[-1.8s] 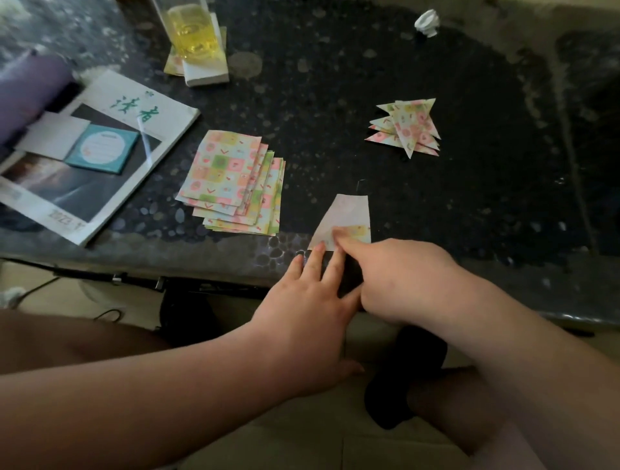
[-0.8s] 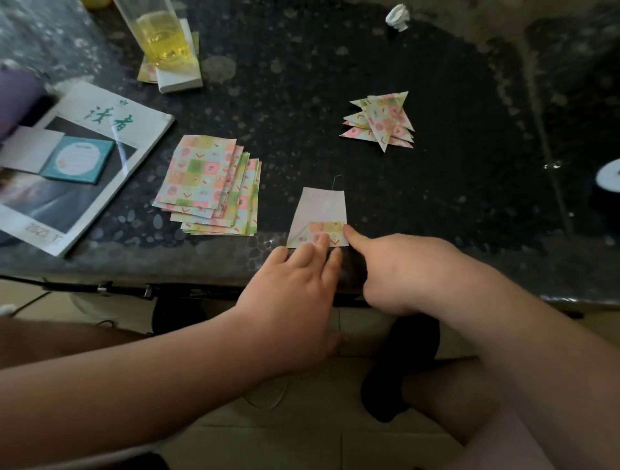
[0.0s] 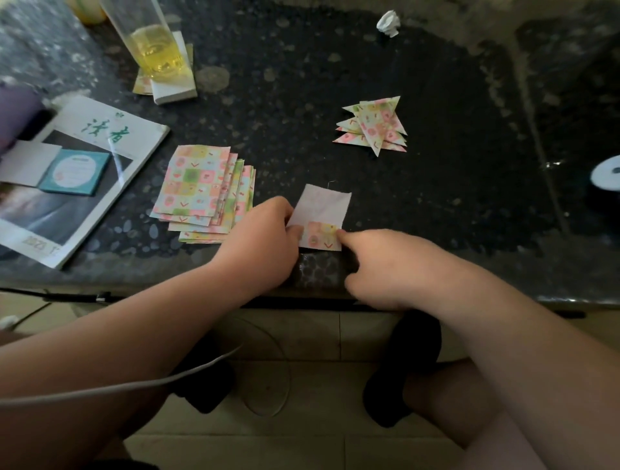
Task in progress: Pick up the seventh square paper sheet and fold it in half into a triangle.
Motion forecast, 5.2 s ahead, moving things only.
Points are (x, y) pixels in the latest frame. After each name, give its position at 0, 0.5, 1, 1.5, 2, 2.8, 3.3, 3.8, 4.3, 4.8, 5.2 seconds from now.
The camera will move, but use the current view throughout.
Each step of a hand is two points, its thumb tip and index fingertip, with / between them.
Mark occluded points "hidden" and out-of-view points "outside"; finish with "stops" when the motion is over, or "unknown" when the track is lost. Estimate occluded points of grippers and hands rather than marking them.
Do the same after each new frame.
pastel patterned origami sheet: (319, 218) (330, 176) (322, 225) (318, 238) (321, 236) (321, 235) (321, 235) (320, 236) (320, 232) (336, 231) (304, 229)
left hand: (301, 221)/(297, 222) (309, 192)/(304, 193) (293, 214)/(302, 214) (287, 222)/(299, 223) (283, 264)/(295, 242) (300, 291)/(323, 232) (295, 289)/(323, 231) (289, 257)/(308, 235) (303, 218)/(302, 221) (320, 207)/(319, 215) (289, 196)/(287, 208)
right hand: (345, 269)/(330, 228) (318, 200)/(314, 206) (333, 217)/(356, 203) (336, 228)/(325, 221) (333, 237)/(317, 233) (337, 269)/(317, 205) (366, 255)/(353, 201) (317, 239)/(329, 202) (310, 219)/(321, 225) (330, 209)/(328, 214) (365, 220)/(361, 231)

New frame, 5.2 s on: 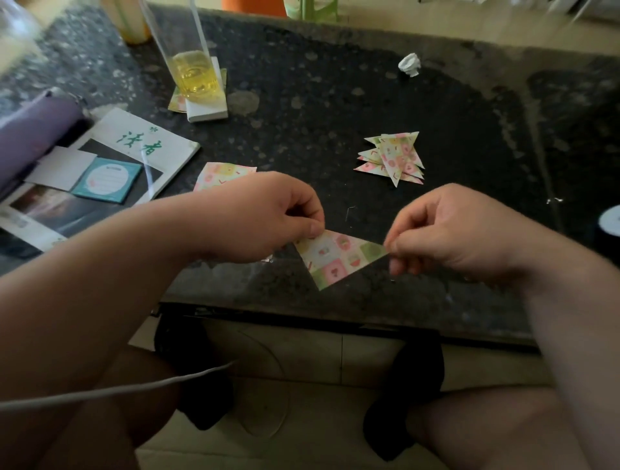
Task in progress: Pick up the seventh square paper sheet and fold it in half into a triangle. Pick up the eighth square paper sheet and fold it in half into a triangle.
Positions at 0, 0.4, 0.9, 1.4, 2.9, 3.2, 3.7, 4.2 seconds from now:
pastel patterned origami sheet: (331, 254) (340, 270) (388, 240) (330, 224) (337, 193) (338, 202) (372, 166) (386, 161)
left hand: (319, 222)/(318, 233) (326, 240)/(325, 252) (282, 219)/(285, 229) (326, 197)/(326, 215) (317, 207)/(331, 215) (321, 211)/(328, 185) (311, 171)/(315, 165) (255, 190)/(245, 177)
right hand: (390, 250)/(386, 261) (331, 250)/(330, 256) (374, 217)/(376, 228) (341, 222)/(342, 232) (339, 228)/(337, 227) (367, 208)/(367, 208) (407, 173)/(405, 166) (386, 165)/(395, 174)

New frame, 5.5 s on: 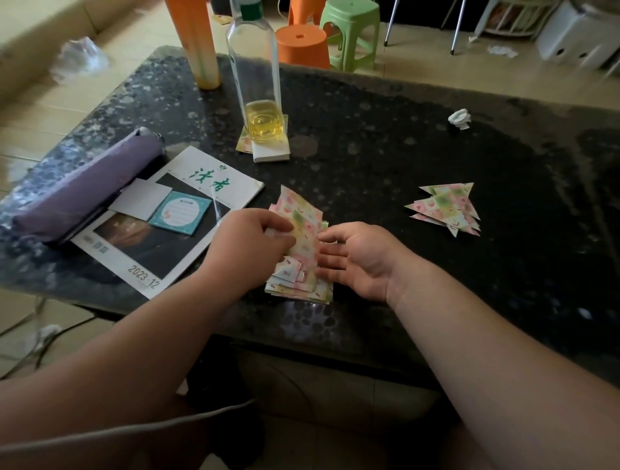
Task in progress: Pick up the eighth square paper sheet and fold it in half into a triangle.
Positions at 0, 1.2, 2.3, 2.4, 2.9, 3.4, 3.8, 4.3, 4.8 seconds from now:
pastel patterned origami sheet: (299, 228) (489, 244) (411, 296) (414, 293) (421, 296) (395, 290) stops
left hand: (295, 236)/(294, 223) (445, 246)/(438, 242) (398, 322)/(396, 325) (399, 314)/(395, 318) (403, 311)/(408, 279) (439, 383)/(422, 298) (433, 382)/(414, 298) (430, 379)/(410, 297) (424, 355)/(405, 281)
right hand: (318, 237)/(312, 239) (462, 275)/(458, 265) (426, 322)/(420, 306) (427, 310)/(427, 284) (416, 291)/(427, 279) (410, 283)/(414, 278) (418, 299)/(421, 288) (416, 284)/(414, 276) (413, 277)/(407, 272)

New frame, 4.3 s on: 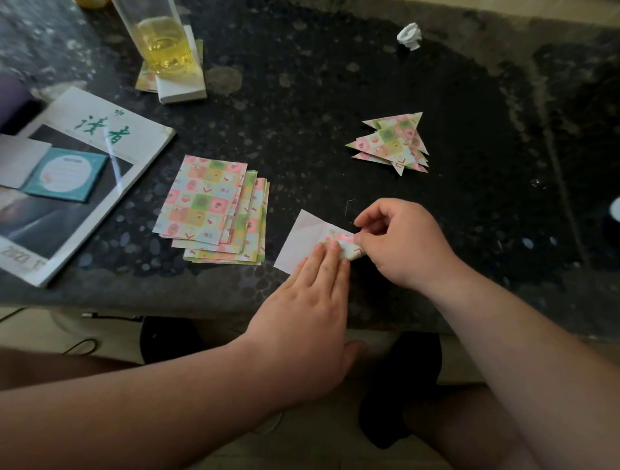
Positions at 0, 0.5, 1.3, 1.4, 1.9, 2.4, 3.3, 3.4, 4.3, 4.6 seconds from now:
pastel patterned origami sheet: (313, 241) (318, 238) (319, 239) (319, 239) (319, 238) (334, 239) (339, 240) stops
left hand: (368, 331)/(347, 248) (361, 308)/(343, 230) (344, 303)/(334, 225) (344, 302)/(334, 224) (350, 297)/(342, 225) (375, 303)/(367, 232) (389, 302)/(386, 232) (388, 303)/(385, 233) (384, 304)/(377, 235) (383, 304)/(374, 236)
right hand: (357, 232)/(353, 223) (354, 225)/(346, 220) (353, 223)/(347, 216) (353, 224)/(347, 217) (354, 224)/(348, 215) (379, 270)/(379, 234) (396, 327)/(381, 238) (395, 326)/(382, 237) (391, 331)/(382, 242) (385, 318)/(375, 236)

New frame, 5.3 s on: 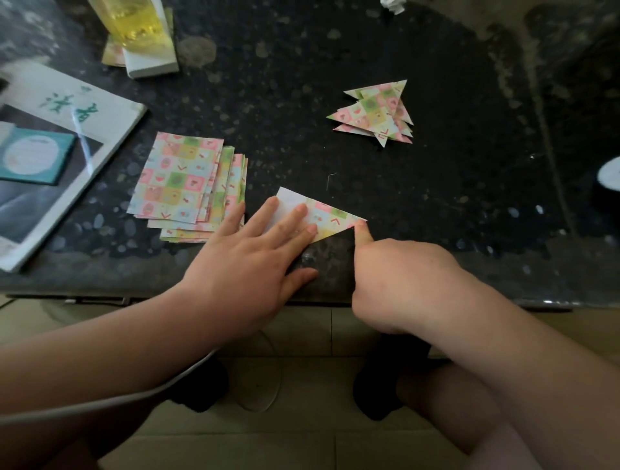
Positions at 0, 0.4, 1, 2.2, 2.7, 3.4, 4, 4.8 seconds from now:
pastel patterned origami sheet: (312, 216) (306, 214) (300, 219) (314, 224) (325, 164) (316, 164) (319, 151) (343, 147)
left hand: (313, 270)/(308, 225) (341, 305)/(314, 235) (307, 296)/(291, 232) (322, 223)/(304, 220) (324, 209)/(327, 208) (343, 199)/(345, 201) (340, 195)/(347, 194) (288, 187)/(292, 193)
right hand: (371, 287)/(358, 210) (344, 280)/(352, 212) (377, 284)/(365, 199) (335, 233)/(349, 229) (360, 199)/(368, 207) (353, 208)/(356, 218) (338, 203)/(341, 211) (380, 201)/(377, 216)

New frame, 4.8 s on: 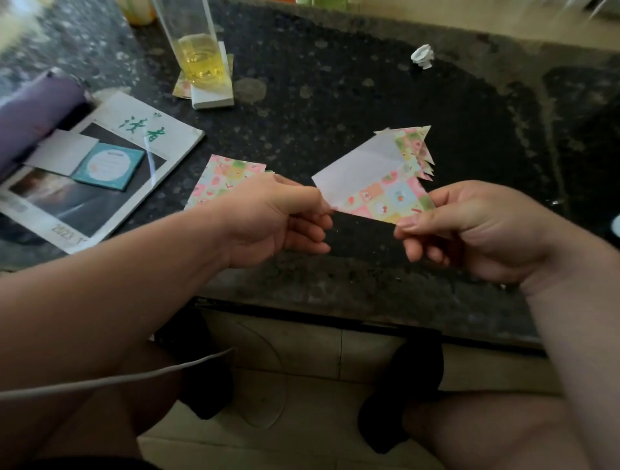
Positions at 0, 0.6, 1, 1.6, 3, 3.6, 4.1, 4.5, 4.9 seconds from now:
pastel patterned origami sheet: (376, 181) (346, 233) (340, 250) (345, 249) (340, 256) stops
left hand: (324, 210)/(328, 215) (336, 223)/(320, 235) (334, 238)/(330, 215) (337, 265)/(351, 235) (331, 268)/(341, 228) stops
right hand: (404, 228)/(400, 241) (366, 222)/(385, 200) (347, 237)/(354, 201) (343, 219)/(351, 194) (351, 223)/(343, 222) (349, 230)/(341, 227) (347, 231)/(337, 226) (352, 228)/(345, 215) (354, 233)/(347, 230)

